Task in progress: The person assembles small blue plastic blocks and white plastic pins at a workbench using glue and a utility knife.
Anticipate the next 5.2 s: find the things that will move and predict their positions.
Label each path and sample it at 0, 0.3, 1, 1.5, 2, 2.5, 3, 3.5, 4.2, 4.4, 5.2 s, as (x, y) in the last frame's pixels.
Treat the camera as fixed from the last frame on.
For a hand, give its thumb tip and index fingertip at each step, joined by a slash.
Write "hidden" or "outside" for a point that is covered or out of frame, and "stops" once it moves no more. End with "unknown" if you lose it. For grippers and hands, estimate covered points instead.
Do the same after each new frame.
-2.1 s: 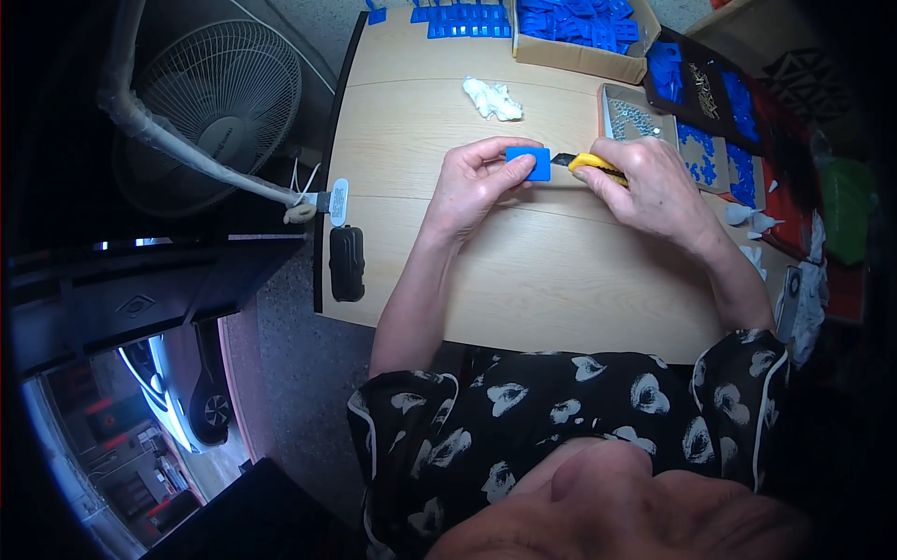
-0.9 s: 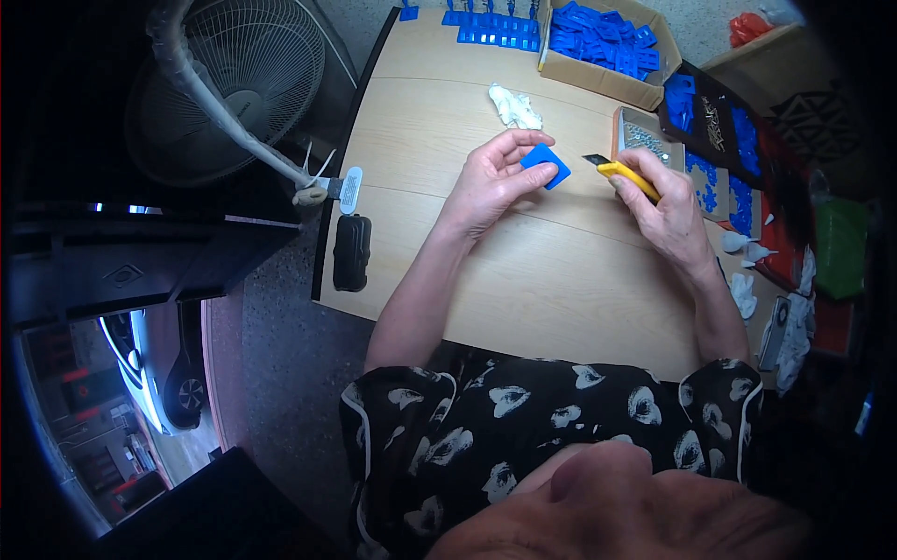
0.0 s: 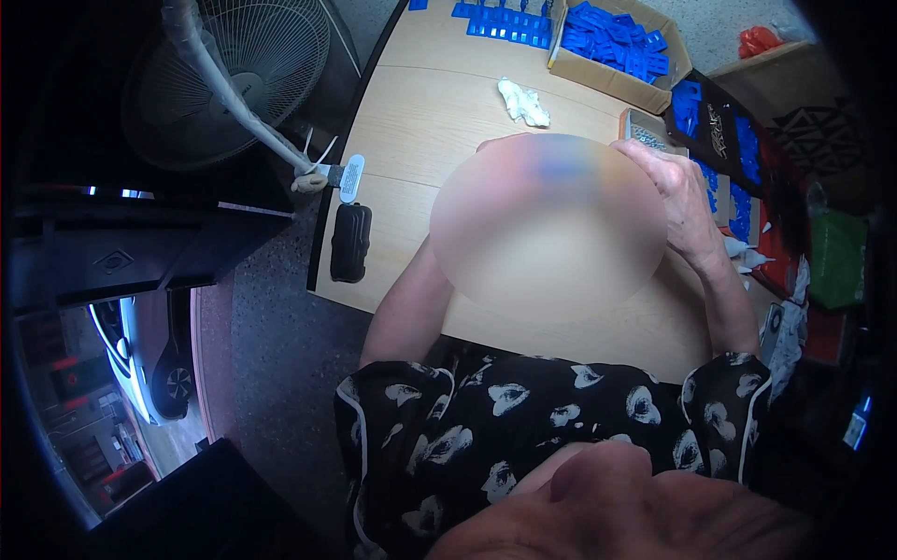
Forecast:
blue plastic block: (559, 167) (556, 167) (544, 153) (551, 144) (596, 194) (611, 221) (606, 227) (591, 215) (568, 173) (569, 171) (573, 178)
yellow utility knife: (621, 183) (621, 210) (619, 258) (712, 287) (727, 315) (727, 315) (727, 315) (727, 315) (705, 292) (692, 268) (644, 206)
left hand: (564, 169)/(564, 158) (564, 171)/(562, 160) (547, 153)/(549, 144) (556, 163)/(555, 129) (592, 207)/(588, 175) (607, 229)/(605, 205) (599, 221)/(597, 214) (592, 206)/(594, 197) (577, 171)/(578, 160) (580, 169)/(582, 157) (585, 174)/(588, 166)
right hand: (613, 171)/(613, 158) (613, 177)/(616, 165) (609, 267)/(610, 256) (702, 287)/(710, 274) (697, 261)/(701, 246) (625, 220)/(623, 219) (617, 228)/(618, 227) (637, 242)/(638, 236) (702, 293)/(708, 287) (689, 259)/(692, 248) (635, 203)/(638, 182)

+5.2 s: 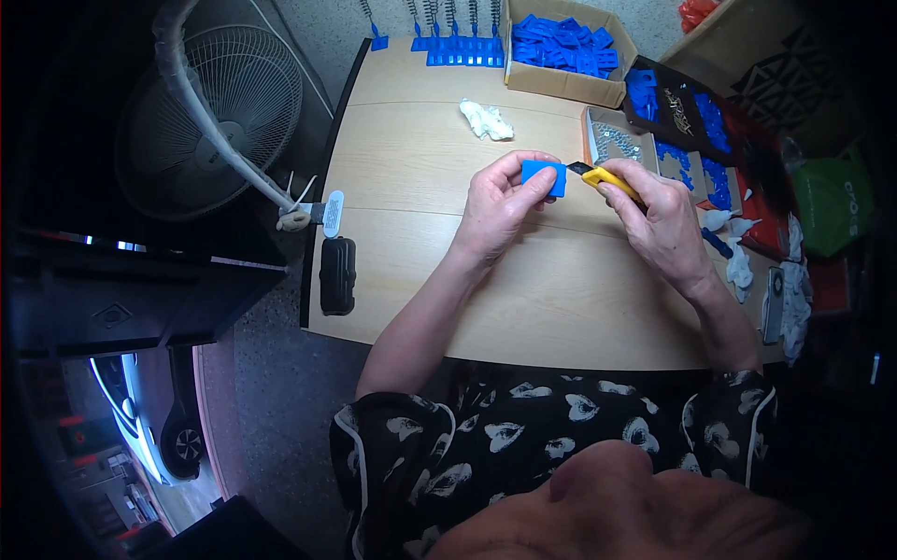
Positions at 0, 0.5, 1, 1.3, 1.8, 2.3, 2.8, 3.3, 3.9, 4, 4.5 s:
yellow utility knife: (612, 182) (613, 186) (609, 197) (613, 193) (611, 201) (619, 202) (616, 201) (616, 250) (655, 292) (648, 301) (628, 355)
left hand: (554, 172)/(556, 166) (555, 176)/(557, 168) (552, 177)/(554, 168) (554, 179)/(555, 171) (556, 182)/(557, 173) (552, 179)/(555, 174) (555, 180)/(557, 174) (544, 173)/(548, 166) (545, 196)/(536, 177) (594, 240)/(590, 218) (592, 342)/(587, 341)
right hand: (608, 189)/(607, 168) (608, 192)/(609, 175) (606, 203)/(609, 189) (609, 202)/(611, 187) (608, 212)/(607, 193) (613, 204)/(613, 193) (611, 204)/(610, 193) (612, 257)/(607, 246) (646, 264)/(638, 266) (641, 280)/(635, 281) (620, 356)/(616, 352)

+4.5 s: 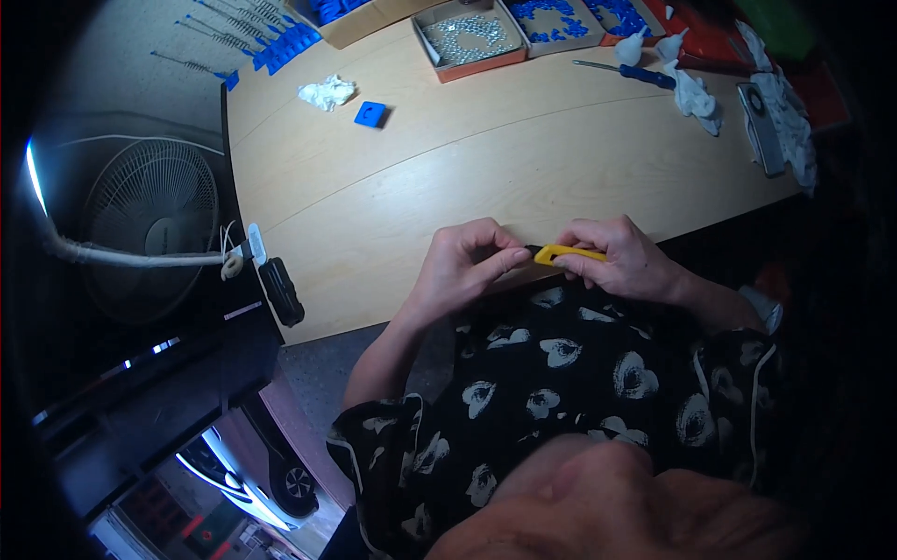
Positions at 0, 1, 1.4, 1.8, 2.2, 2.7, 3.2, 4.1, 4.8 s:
yellow utility knife: (572, 255) (656, 158) (628, 128) (631, 143) (638, 144) (744, 129) (731, 112) stops
crumpled white tissue: (695, 99) (695, 99) (695, 99) (695, 99) (695, 99) (695, 99) (691, 93) (515, 189) (536, 117)
left hand: (523, 255)/(520, 256) (529, 201)/(530, 205) (631, 213)/(630, 217) (637, 216)/(632, 218) (639, 217)/(635, 219) (593, 151)/(627, 164) (598, 227)/(595, 247) (536, 246)/(577, 254) (524, 251)/(556, 250)
right hand: (563, 259)/(561, 255) (654, 134)/(629, 132) (640, 125)/(610, 126) (649, 138)/(622, 159) (651, 149)/(624, 159) (740, 122)/(736, 114) (692, 112)/(696, 93) (542, 191)/(543, 185) (558, 131)/(546, 121)

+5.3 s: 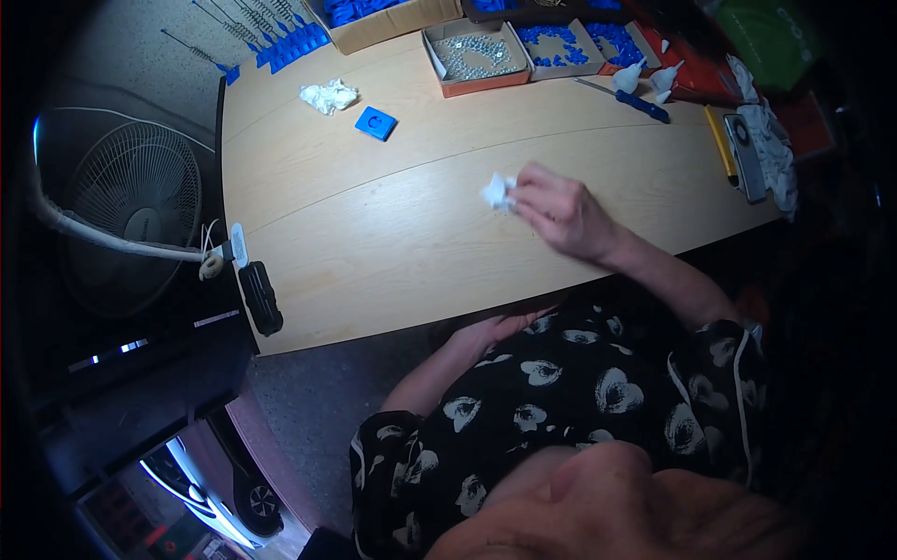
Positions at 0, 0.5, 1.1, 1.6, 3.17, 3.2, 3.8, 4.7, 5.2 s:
crumpled white tissue: (499, 193) (530, 159) (584, 105) (562, 104) (584, 109) (583, 114) (589, 123) (464, 166) (350, 212)
left hand: (516, 270)/(543, 272) (513, 275)/(539, 268) (505, 297)/(531, 283) (504, 288)/(529, 283) (519, 306)/(521, 299) (518, 305)/(521, 298) (527, 300)/(535, 297) (530, 279)/(543, 278) (514, 291)/(528, 284)
right hand: (531, 185)/(528, 179) (554, 154)/(553, 147) (583, 120)/(586, 113) (566, 107)/(574, 101) (582, 110)/(591, 103) (579, 109)/(589, 101) (567, 108)/(584, 103) (528, 159)/(496, 146) (407, 189)/(385, 186)

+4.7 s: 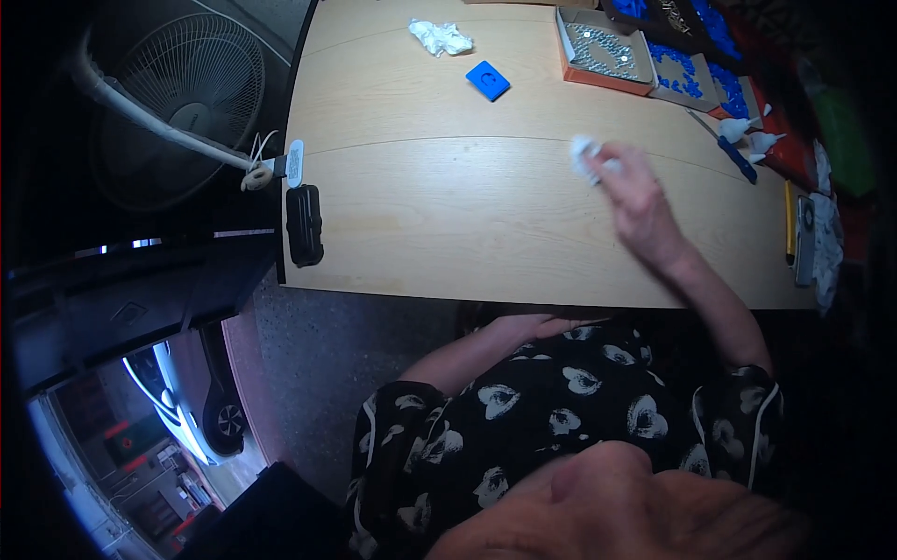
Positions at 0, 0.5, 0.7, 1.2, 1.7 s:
crumpled white tissue: (587, 158) (468, 159) (421, 82) (551, 240) (629, 191)
left hand: (575, 284)/(586, 286) (564, 292)/(576, 289) (567, 315)/(575, 306) (572, 275)/(599, 282) (566, 266)/(606, 283)
right hand: (623, 170)/(598, 147) (500, 159)/(478, 148) (447, 81)/(439, 79) (585, 239)/(569, 228) (649, 220)/(643, 196)

